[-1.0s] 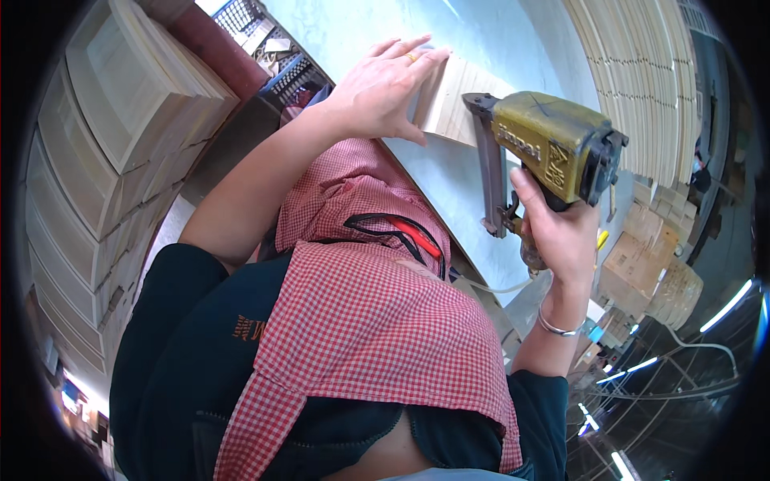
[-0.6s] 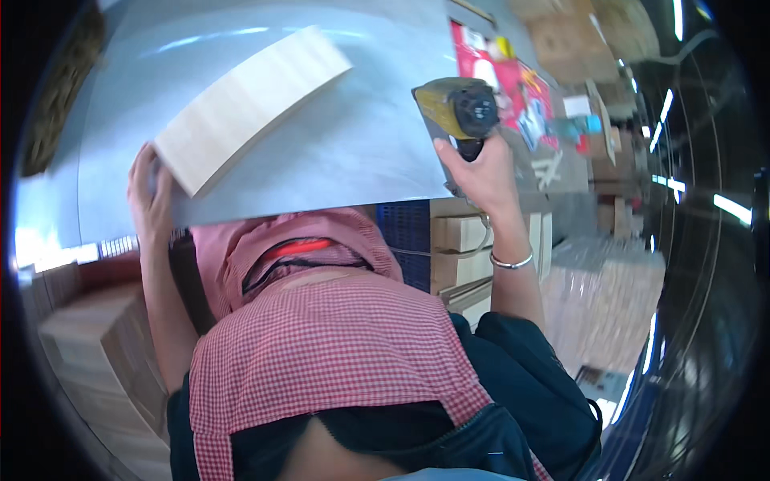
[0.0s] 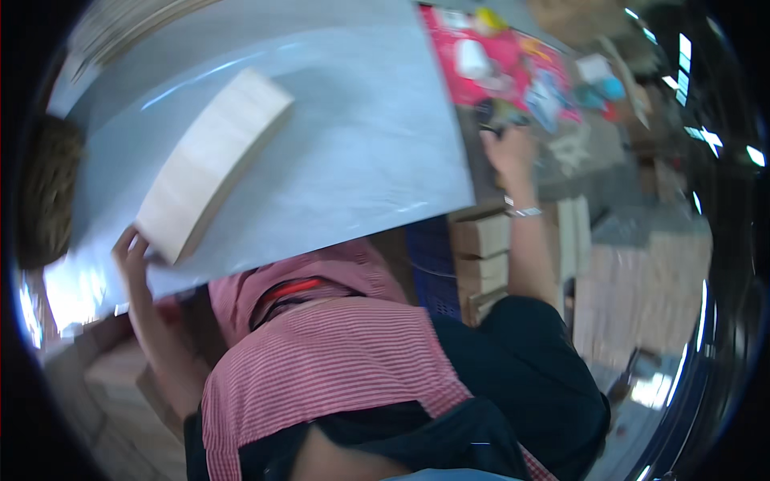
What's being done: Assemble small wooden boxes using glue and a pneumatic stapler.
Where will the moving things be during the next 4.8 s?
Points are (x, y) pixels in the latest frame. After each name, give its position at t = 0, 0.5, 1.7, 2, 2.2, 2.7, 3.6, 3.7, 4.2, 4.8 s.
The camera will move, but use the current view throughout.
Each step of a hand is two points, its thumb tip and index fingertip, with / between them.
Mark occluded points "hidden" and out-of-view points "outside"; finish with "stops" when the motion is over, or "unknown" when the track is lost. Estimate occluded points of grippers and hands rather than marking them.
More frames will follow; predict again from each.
olive-yellow pneumatic stapler: (497, 121) (505, 135) (505, 135) (505, 135) (505, 135) hidden hidden hidden hidden hidden
long open wooden box: (214, 162) (232, 162) (210, 161) (199, 215) (193, 214) (91, 369) outside outside hidden hidden
left hand: (148, 233)/(148, 220) (156, 229)/(159, 219) (133, 235)/(133, 221) (148, 271)/(145, 263) (188, 268)/(191, 262) (160, 420)/(136, 425) outside outside (215, 480)/(214, 466) (233, 401)/(234, 381)
right hand: (494, 134)/(510, 130) (301, 79)/(295, 83) (304, 107)/(283, 94) (271, 157)/(259, 147) (245, 185)/(251, 171) (173, 365)/(153, 350) (209, 328)/(191, 319) (212, 330)/(193, 321) (211, 318)/(195, 313) outside

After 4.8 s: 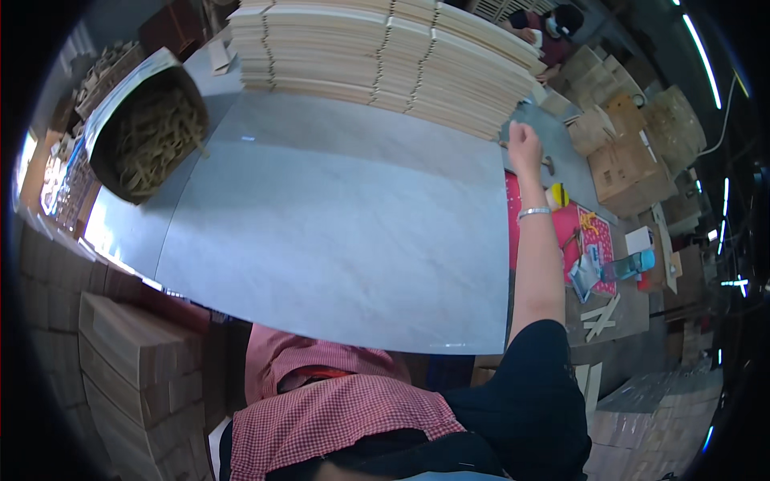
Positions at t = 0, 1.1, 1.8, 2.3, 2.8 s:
bundle of grooved wooden boards: (407, 26) (407, 26) (416, 41) stops
left hand: (219, 424)/(228, 410) (254, 178)/(253, 172) (367, 27)/(365, 44) (374, 22)/(374, 49) (372, 22)/(366, 44)
right hand: (511, 126)/(514, 131) (553, 93)/(543, 107) (550, 100)/(539, 113) (542, 89)/(541, 103) (539, 83)/(535, 98)

